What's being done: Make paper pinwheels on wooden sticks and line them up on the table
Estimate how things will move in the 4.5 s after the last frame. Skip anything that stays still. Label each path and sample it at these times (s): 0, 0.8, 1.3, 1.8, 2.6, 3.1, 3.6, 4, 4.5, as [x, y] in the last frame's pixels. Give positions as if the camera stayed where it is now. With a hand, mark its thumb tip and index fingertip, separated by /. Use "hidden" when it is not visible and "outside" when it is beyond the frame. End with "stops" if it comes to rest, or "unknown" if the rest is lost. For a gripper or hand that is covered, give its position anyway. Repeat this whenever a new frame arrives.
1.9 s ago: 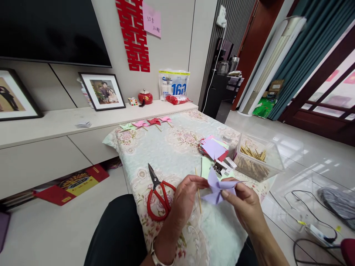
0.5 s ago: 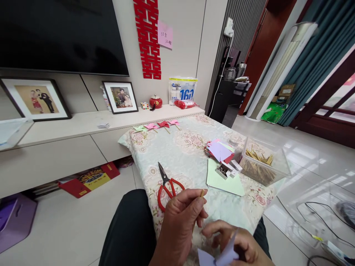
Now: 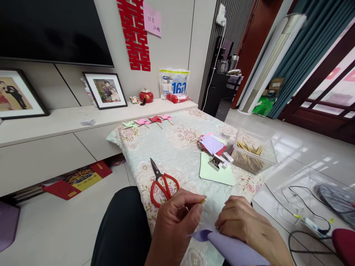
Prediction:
purple paper pinwheel: [227, 248] [233, 248] [231, 243] [229, 243] [229, 242] [228, 238] [228, 236] [226, 235] [222, 233]
wooden stick: [201, 205] [215, 219] [214, 216] [214, 216] [211, 218] [211, 219] [210, 215] [210, 216] [208, 213]
left hand: [203, 206]/[206, 203] [216, 220]/[218, 222] [219, 218]/[217, 220] [217, 216]/[216, 219] [214, 217]/[215, 225] [209, 218]/[213, 227] [212, 216]/[214, 221] [211, 216]/[211, 222] [208, 211]/[208, 219]
right hand: [234, 254]/[220, 241] [229, 232]/[219, 227] [233, 235]/[220, 228] [224, 230]/[218, 225] [222, 227]/[215, 227] [226, 222]/[219, 229] [219, 220]/[218, 226] [221, 222]/[218, 225] [220, 219]/[216, 224]

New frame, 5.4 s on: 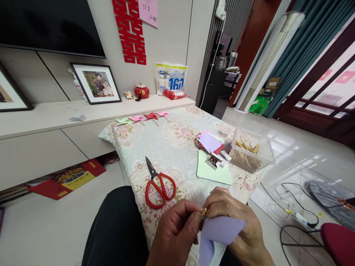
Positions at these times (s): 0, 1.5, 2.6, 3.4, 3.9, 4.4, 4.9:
purple paper pinwheel: [217, 232] [209, 218] [192, 193] [186, 180] [183, 149] [185, 154] [186, 155]
wooden stick: [203, 214] [196, 207] [183, 210] [182, 175] [181, 160] [180, 167] [180, 168]
left hand: [204, 211]/[204, 217] [194, 208]/[199, 213] [197, 209]/[193, 198] [191, 180]/[184, 182] [185, 149]/[181, 152] [190, 153]/[184, 155] [190, 155]/[185, 156]
right hand: [214, 214]/[210, 224] [206, 209]/[199, 214] [195, 190]/[195, 195] [191, 181]/[188, 181] [201, 142]/[198, 136] [194, 152]/[188, 147] [193, 151]/[189, 150]

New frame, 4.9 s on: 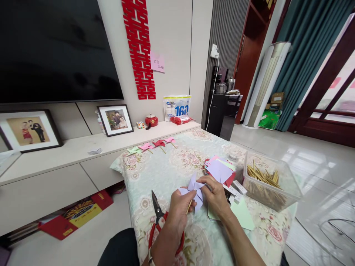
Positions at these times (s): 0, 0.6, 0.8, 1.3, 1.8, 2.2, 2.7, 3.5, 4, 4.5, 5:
purple paper pinwheel: [194, 189] [190, 186] [185, 182] [186, 182] [183, 182] [178, 176] [179, 174] [179, 175] [180, 174] [170, 182] [170, 182]
wooden stick: [189, 207] [187, 204] [185, 206] [190, 209] [186, 206] [182, 199] [183, 199] [183, 200] [185, 199] [181, 199] [181, 201]
left hand: [198, 189]/[193, 191] [195, 186]/[189, 188] [188, 181]/[184, 184] [189, 184]/[185, 184] [185, 182]/[181, 183] [181, 174]/[178, 181] [181, 177]/[179, 179] [180, 182]/[178, 183] [172, 182]/[171, 180] [160, 189]/[164, 184] [165, 187]/[164, 186]
right hand: [201, 184]/[196, 183] [203, 182]/[201, 172] [201, 183]/[198, 179] [197, 188]/[193, 180] [195, 188]/[195, 179] [179, 201]/[186, 209] [179, 204]/[185, 211] [177, 207]/[184, 212] [180, 206]/[186, 211] [181, 208]/[187, 214] [181, 210]/[186, 215]

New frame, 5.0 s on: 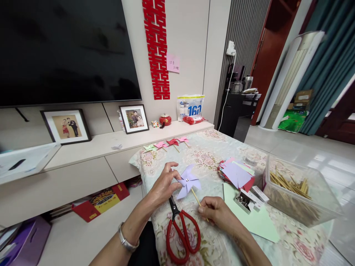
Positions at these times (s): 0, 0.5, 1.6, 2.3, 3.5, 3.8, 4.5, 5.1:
purple paper pinwheel: [187, 181] [196, 170] [191, 136] stops
wooden stick: [197, 200] [201, 189] [194, 143] stops
left hand: [182, 185]/[181, 184] [179, 179]/[178, 175] [180, 177]/[183, 173] [181, 177]/[184, 173] [180, 173]/[182, 171] [183, 174]/[185, 172] [226, 187]/[231, 181] [231, 195]/[237, 183]
right hand: [198, 209]/[202, 216] [200, 196]/[201, 201] [195, 145]/[197, 144] [197, 144]/[199, 143] [192, 161]/[189, 156] [205, 222]/[194, 209] [253, 194]/[248, 192] [264, 184]/[258, 182]

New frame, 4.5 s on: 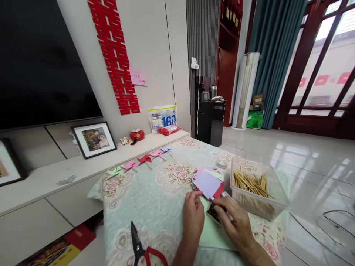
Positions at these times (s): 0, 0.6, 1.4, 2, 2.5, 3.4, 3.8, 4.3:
purple paper square: [207, 183] [207, 183] [207, 183] [207, 181] [205, 177] [193, 196] [199, 200] [201, 202]
left hand: [197, 202]/[202, 194] [203, 210]/[208, 194] [205, 207]/[207, 191] [205, 208]/[208, 192] [203, 210]/[209, 195] [179, 191]/[188, 184] [190, 198]/[191, 189] [197, 198]/[197, 192]
right hand: [218, 207]/[213, 206] [227, 192]/[223, 190] [225, 200]/[214, 196] [222, 199]/[209, 191] [226, 198]/[210, 182] [213, 219]/[201, 210] [219, 200]/[217, 190] [210, 209]/[211, 191]

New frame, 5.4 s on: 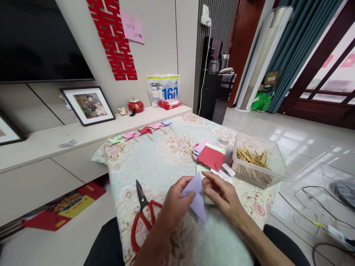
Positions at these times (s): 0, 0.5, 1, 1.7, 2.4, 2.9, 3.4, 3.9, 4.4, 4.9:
purple paper square: [196, 196] [194, 264] [195, 244] [192, 246] [190, 251] [190, 251] [190, 247] [189, 252] stops
left hand: [197, 192]/[200, 179] [189, 255]/[201, 226] outside/[209, 251] outside/[207, 265] outside outside outside outside outside outside
right hand: [206, 188]/[201, 174] [208, 234]/[204, 209] [207, 234]/[210, 209] outside/[198, 253] outside/[195, 255] [214, 264]/[196, 254] [215, 255]/[199, 255] [214, 253]/[199, 255] [216, 253]/[200, 234] [215, 254]/[199, 235]

